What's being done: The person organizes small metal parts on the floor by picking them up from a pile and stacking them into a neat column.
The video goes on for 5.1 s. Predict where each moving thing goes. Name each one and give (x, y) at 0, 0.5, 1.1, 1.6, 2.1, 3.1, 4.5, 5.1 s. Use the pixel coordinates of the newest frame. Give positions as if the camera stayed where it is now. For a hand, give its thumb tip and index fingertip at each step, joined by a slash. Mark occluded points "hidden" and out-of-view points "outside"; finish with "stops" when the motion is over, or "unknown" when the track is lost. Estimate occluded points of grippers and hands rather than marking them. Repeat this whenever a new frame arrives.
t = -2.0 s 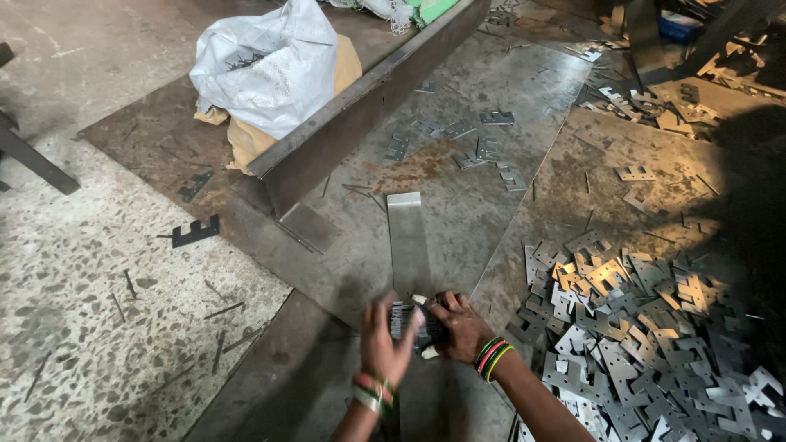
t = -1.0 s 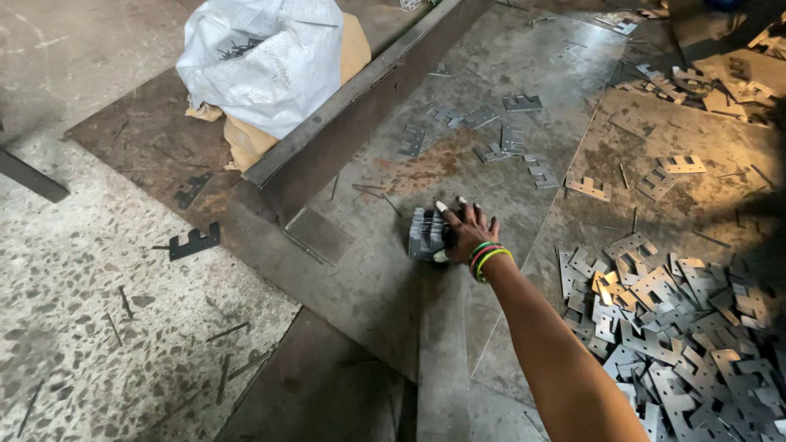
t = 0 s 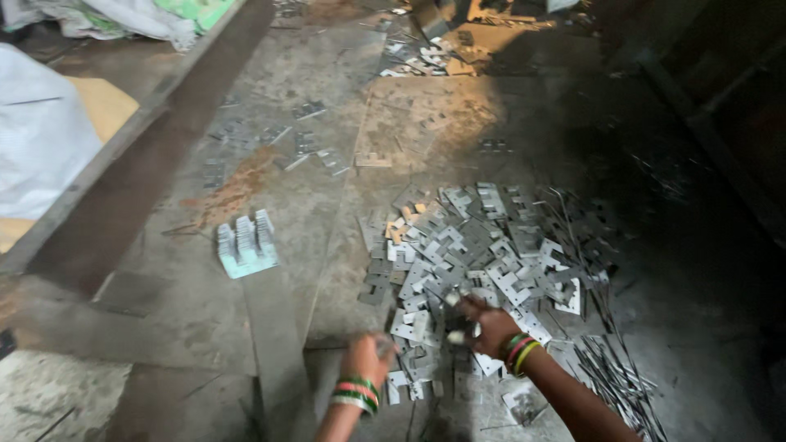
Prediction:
bunch of E-shaped metal plates: hidden hidden (414, 339) (436, 354) (476, 435) (416, 385) (410, 405) (399, 399)
left hand: (396, 344)/(381, 339) (384, 303)/(382, 300) (407, 362)/(404, 354) (439, 368)/(427, 352) outside/(466, 440) (406, 363)/(415, 363) (395, 373)/(394, 355) (377, 376)/(391, 370)
right hand: (463, 336)/(460, 299) (505, 314)/(513, 295) (503, 346)/(515, 322) (509, 361)/(505, 352) (499, 410)/(490, 400) (480, 362)/(471, 349) (488, 357)/(481, 327) (444, 365)/(452, 328)

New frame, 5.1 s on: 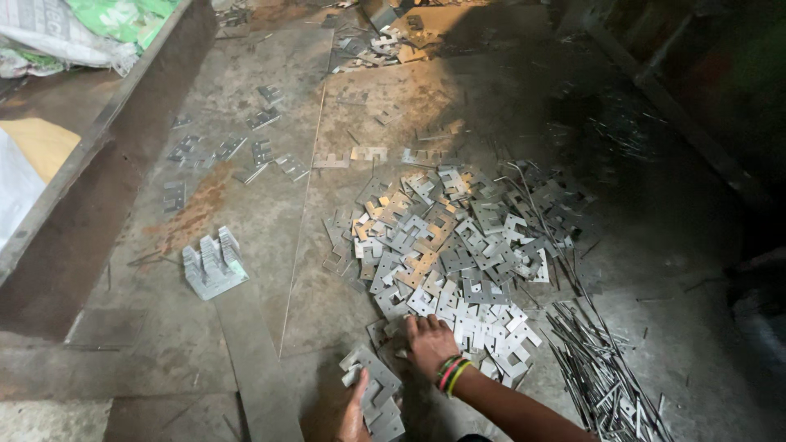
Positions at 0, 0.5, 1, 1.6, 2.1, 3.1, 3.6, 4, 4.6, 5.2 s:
bunch of E-shaped metal plates: (373, 390) (386, 399) (402, 397) (396, 399) (398, 405) (402, 401) (398, 401) (393, 399) stops
left hand: (348, 372)/(364, 364) (365, 376)/(376, 372) (385, 368)/(407, 370) (393, 377)/(404, 372) (402, 387)/(400, 375) (386, 371)/(403, 372) (390, 381)/(398, 377) (383, 391)/(387, 370) (388, 388)/(407, 385) (377, 377)/(394, 370)
right hand: (409, 351)/(413, 315) (446, 348)/(443, 326) (452, 344)/(453, 326) (455, 354)/(452, 326) (458, 345)/(458, 328) (469, 350)/(446, 337) (439, 376)/(443, 363) (449, 358)/(445, 331) (445, 324)/(436, 300) (438, 323)/(430, 306)

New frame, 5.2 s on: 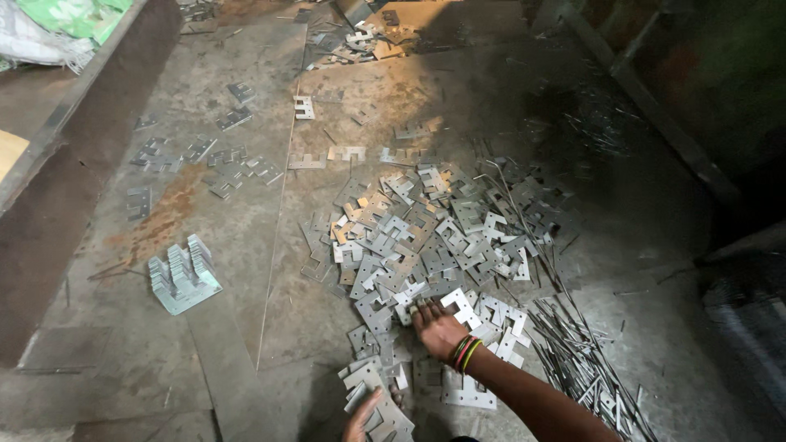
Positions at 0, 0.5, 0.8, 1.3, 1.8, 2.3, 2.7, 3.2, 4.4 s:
bunch of E-shaped metal plates: (377, 403) (381, 403) (396, 399) (416, 399) (419, 398) (410, 406) (407, 402) (393, 406) (386, 421)
left hand: (363, 379)/(381, 371) (376, 383)/(389, 373) (393, 387)/(407, 372) (392, 375)/(402, 374) (414, 397)/(420, 382) (403, 379)/(417, 375) (383, 380)/(388, 364) (377, 383)/(405, 381) (359, 390)/(383, 387)
right hand: (424, 322)/(417, 305) (503, 314)/(495, 293) (502, 318)/(503, 300) (506, 347)/(480, 338) (511, 346)/(509, 337) (496, 366)/(500, 343) (474, 336)/(476, 312) (466, 336)/(463, 322) (452, 418)/(459, 376)

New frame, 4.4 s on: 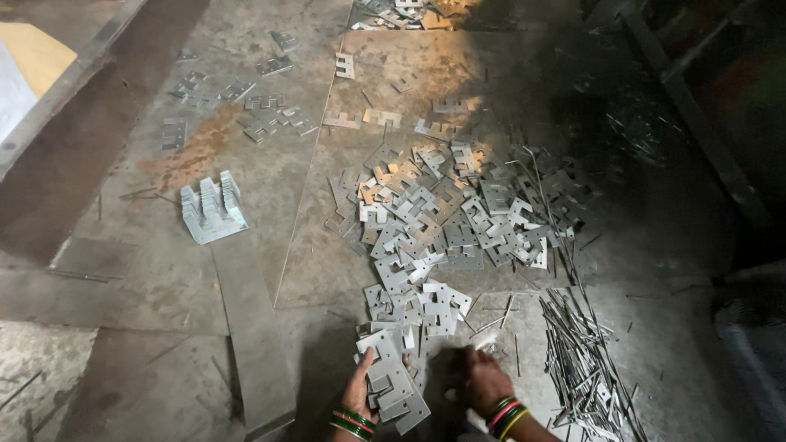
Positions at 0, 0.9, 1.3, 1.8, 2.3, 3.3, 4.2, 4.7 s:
bunch of E-shaped metal plates: (392, 382) (372, 379) (377, 369) (360, 375) (377, 368) (382, 381) stops
left hand: (370, 349)/(392, 351) (344, 350)/(369, 351) (351, 354)/(370, 347) (336, 361)/(353, 353) (348, 359)/(363, 351) (353, 366)/(370, 360) (358, 359)/(384, 358) (360, 365)/(382, 361)
right hand: (454, 390)/(466, 353) (443, 309)/(456, 294) (428, 314)/(430, 302) (411, 305)/(423, 289) (407, 309)/(412, 299) (442, 317)/(446, 305) (453, 328)/(435, 307) (460, 301)/(471, 288)

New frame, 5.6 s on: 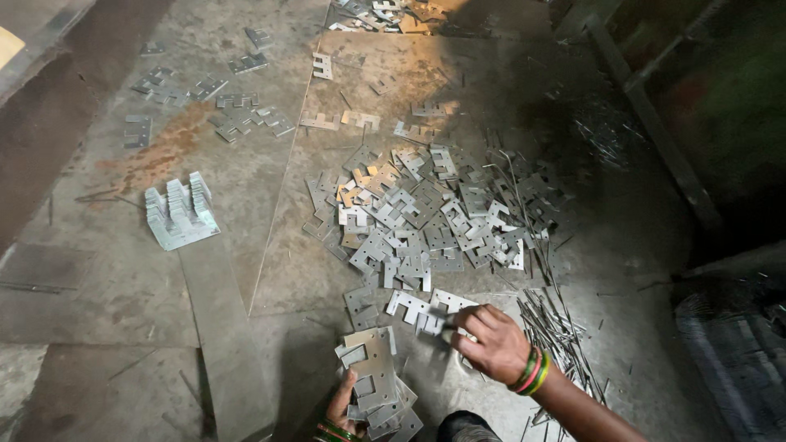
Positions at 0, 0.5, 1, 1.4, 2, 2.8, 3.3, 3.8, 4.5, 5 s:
bunch of E-shaped metal plates: (378, 384) (373, 386) (371, 385) (367, 390) (364, 389) (356, 392) (358, 392) (361, 396) (338, 388) (270, 366)
left hand: (349, 376)/(373, 369) (346, 373)/(368, 367) (341, 379)/(375, 365) (328, 391)/(377, 365) (342, 385)/(368, 369) (338, 387)/(364, 373) (338, 388)/(354, 374) (327, 392)/(344, 376) (304, 384)/(338, 367) (258, 369)/(276, 342)
right hand: (463, 333)/(452, 329) (425, 323)/(427, 305) (428, 354)/(434, 337) (418, 388)/(406, 360) (442, 346)/(424, 322) (453, 320)/(449, 295) (417, 366)/(412, 357) (386, 399)/(381, 385) (378, 354)/(371, 345) (285, 364)/(243, 311)

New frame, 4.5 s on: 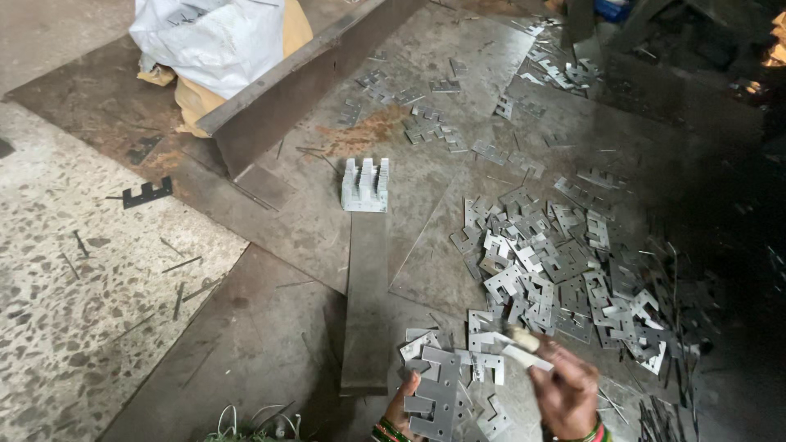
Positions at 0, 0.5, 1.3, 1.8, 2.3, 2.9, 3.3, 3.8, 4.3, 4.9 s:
bunch of E-shaped metal plates: (437, 390) (399, 338) (367, 279) (366, 279) (364, 283) (369, 286) (375, 289) (375, 292) (377, 294) (370, 235)
left hand: (412, 370)/(441, 372) (393, 334)/(409, 321) (374, 269)/(358, 270) (318, 247)/(346, 235) (319, 251)/(349, 241) (328, 250)/(356, 243) (331, 259)/(361, 251) (330, 255)/(356, 245) (338, 264)/(361, 256) (375, 326)/(355, 326)
right hand: (523, 368)/(528, 354) (434, 337)/(425, 278) (386, 295)/(389, 240) (383, 308)/(395, 254) (381, 314)/(388, 249) (380, 321)/(400, 260) (391, 309)/(409, 258) (391, 322)/(404, 265) (394, 312)/(404, 258) (377, 257)/(377, 218)

